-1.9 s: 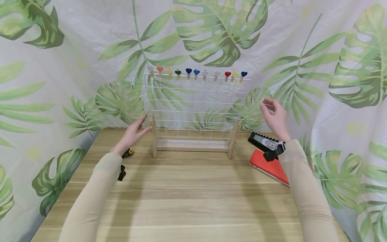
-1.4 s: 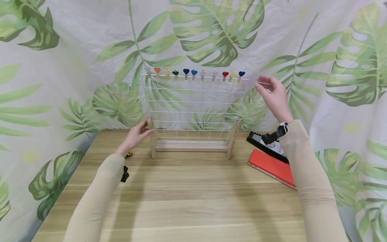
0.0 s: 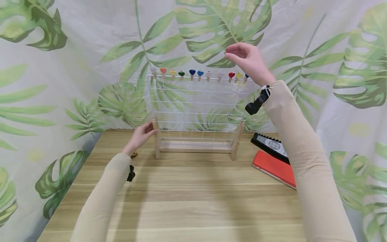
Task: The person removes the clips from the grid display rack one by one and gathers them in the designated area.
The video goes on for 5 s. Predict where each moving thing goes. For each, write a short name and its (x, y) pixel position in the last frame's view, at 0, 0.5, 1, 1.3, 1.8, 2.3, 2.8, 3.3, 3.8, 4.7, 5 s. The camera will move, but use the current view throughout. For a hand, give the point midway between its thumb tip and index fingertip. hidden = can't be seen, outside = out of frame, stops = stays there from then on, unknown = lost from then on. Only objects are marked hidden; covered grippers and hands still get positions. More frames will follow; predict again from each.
gray heart clip: (155, 73) (155, 73) (155, 73) (155, 73) (155, 73) (154, 73) (154, 72) (153, 69) (158, 68) (178, 111) (182, 126)
right hand: (218, 55) (189, 55) (162, 61) (154, 65) (147, 69) (145, 70) (145, 69) (145, 65) (150, 66) (172, 108) (176, 123)

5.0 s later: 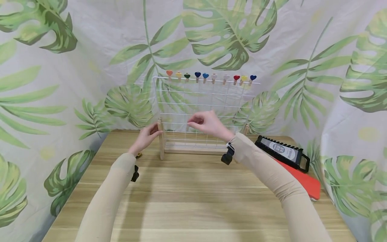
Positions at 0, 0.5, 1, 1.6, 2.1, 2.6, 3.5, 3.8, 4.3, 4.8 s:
gray heart clip: (187, 127) (185, 153) (181, 171) stops
right hand: (181, 124) (179, 150) (174, 166) (174, 168) (174, 167) (173, 139) (164, 69) (162, 73) (160, 74) (160, 69)

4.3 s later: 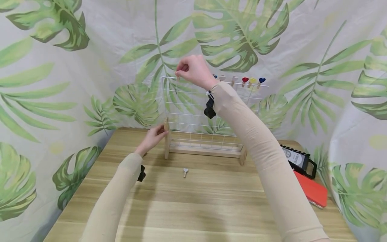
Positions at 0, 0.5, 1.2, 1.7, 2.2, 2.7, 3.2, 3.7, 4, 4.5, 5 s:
orange heart clip: (178, 76) (177, 72) (186, 95) (191, 135) (193, 164) (193, 171) stops
right hand: (169, 74) (170, 69) (179, 90) (184, 133) (186, 160) (186, 166) (185, 168) (189, 149) (190, 118) (188, 72) (179, 75)

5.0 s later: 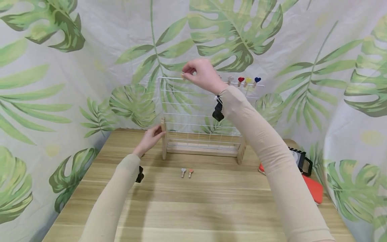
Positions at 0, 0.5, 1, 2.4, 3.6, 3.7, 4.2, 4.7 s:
yellow heart clip: (183, 77) (183, 77) (183, 74) (200, 151) (198, 173) stops
right hand: (175, 75) (176, 75) (175, 71) (193, 150) (192, 168) (192, 167) (192, 124) (188, 73)

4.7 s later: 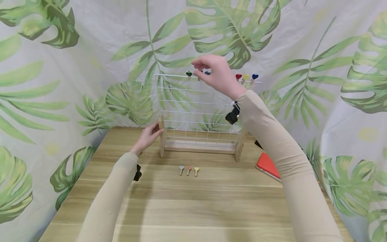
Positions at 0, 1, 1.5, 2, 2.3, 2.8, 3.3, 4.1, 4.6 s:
green heart clip: (189, 75) (189, 75) (190, 75) (190, 71) (194, 74) (200, 126) (205, 164) (202, 171) (203, 172)
right hand: (185, 70) (181, 74) (181, 73) (182, 68) (188, 71) (193, 122) (197, 159) (195, 166) (196, 166)

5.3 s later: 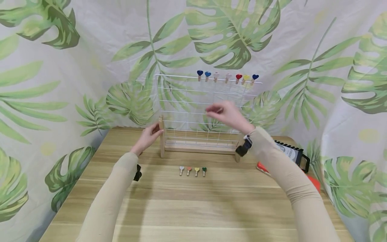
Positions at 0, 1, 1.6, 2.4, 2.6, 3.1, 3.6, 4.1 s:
dark blue heart clip: (200, 75) (199, 75) (200, 76) (206, 76) (206, 96) (209, 145) (212, 169) (212, 171)
right hand: (199, 114) (192, 73) (192, 73) (200, 71) (199, 92) (201, 141) (204, 163) (204, 167)

